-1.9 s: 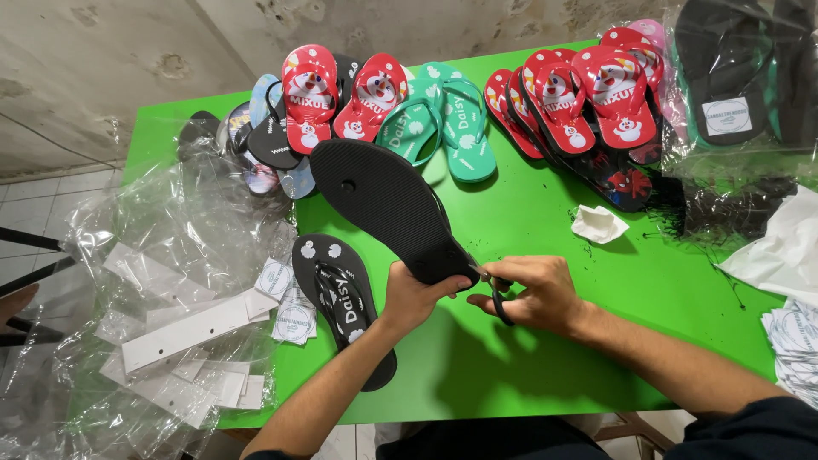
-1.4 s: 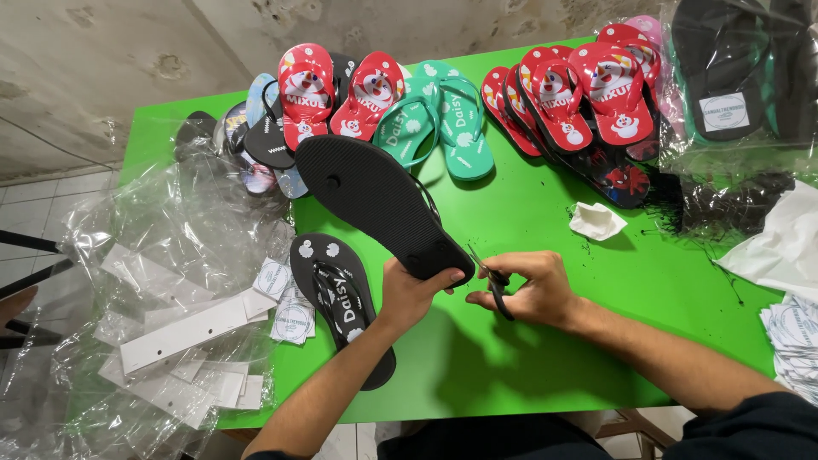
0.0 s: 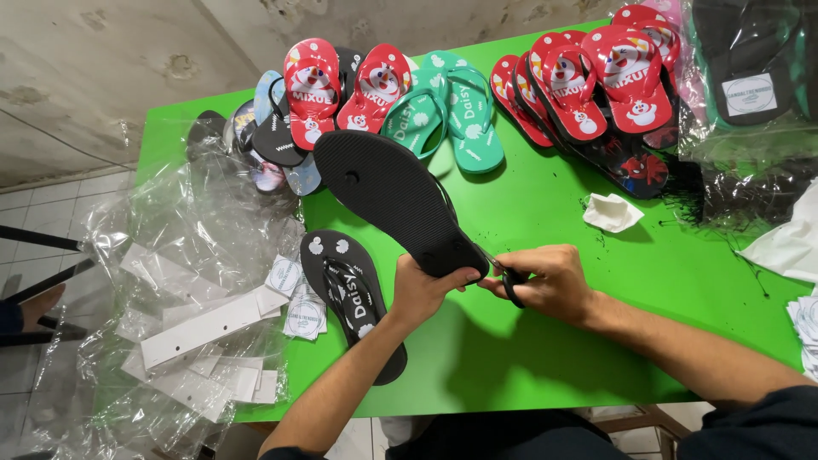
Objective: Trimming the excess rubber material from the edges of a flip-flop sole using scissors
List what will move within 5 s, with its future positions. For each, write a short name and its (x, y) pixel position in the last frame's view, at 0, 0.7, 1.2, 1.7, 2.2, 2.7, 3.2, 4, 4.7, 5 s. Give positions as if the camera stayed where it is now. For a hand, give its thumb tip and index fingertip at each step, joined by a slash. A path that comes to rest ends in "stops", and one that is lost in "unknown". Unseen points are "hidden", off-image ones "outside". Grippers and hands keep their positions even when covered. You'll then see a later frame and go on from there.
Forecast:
black flip-flop with textured sole: (395, 202) (404, 206) (404, 204) (404, 201) (413, 206) (416, 203) (405, 203) (424, 205) (420, 208) (413, 209)
black-handled scissors: (506, 275) (513, 280) (510, 275) (514, 266) (509, 273) (511, 268) (515, 255) (512, 263) (517, 262) (518, 257)
left hand: (479, 272)/(465, 275) (486, 276)/(471, 279) (485, 273)/(470, 278) (481, 271)/(465, 277) (494, 276)/(474, 280) (491, 273)/(474, 277) (482, 270)/(468, 277) (492, 275)/(476, 280) (496, 274)/(481, 276) (483, 281)/(473, 273)
right hand: (488, 277)/(499, 273) (489, 286)/(502, 276) (487, 290)/(500, 270) (491, 278)/(503, 267) (487, 285)/(499, 267) (490, 287)/(500, 262) (490, 277)/(502, 251) (488, 289)/(501, 261) (492, 284)/(502, 261) (495, 288)/(506, 253)

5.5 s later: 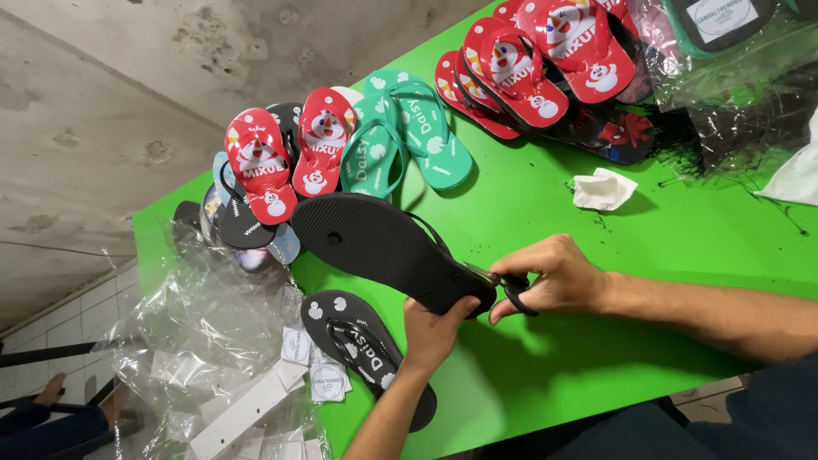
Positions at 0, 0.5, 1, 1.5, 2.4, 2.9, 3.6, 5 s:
black flip-flop with textured sole: (387, 249) (387, 253) (387, 253) (390, 254) (389, 248) (393, 248) (382, 246) (465, 292)
black-handled scissors: (507, 284) (508, 286) (506, 288) (507, 286) (503, 287) (503, 287) (500, 289) (539, 222)
left hand: (481, 305)/(467, 293) (483, 295)/(474, 302) (479, 295)/(472, 308) (483, 297)/(475, 298) (477, 295)/(467, 302) (480, 296)/(470, 301) (474, 286)/(464, 293) (444, 352)/(447, 342)
right hand: (487, 316)/(494, 282) (486, 313)/(492, 287) (485, 311)/(491, 290) (485, 310)/(492, 289) (482, 310)/(489, 289) (483, 310)/(490, 291) (484, 317)/(490, 288) (502, 243)/(513, 210)

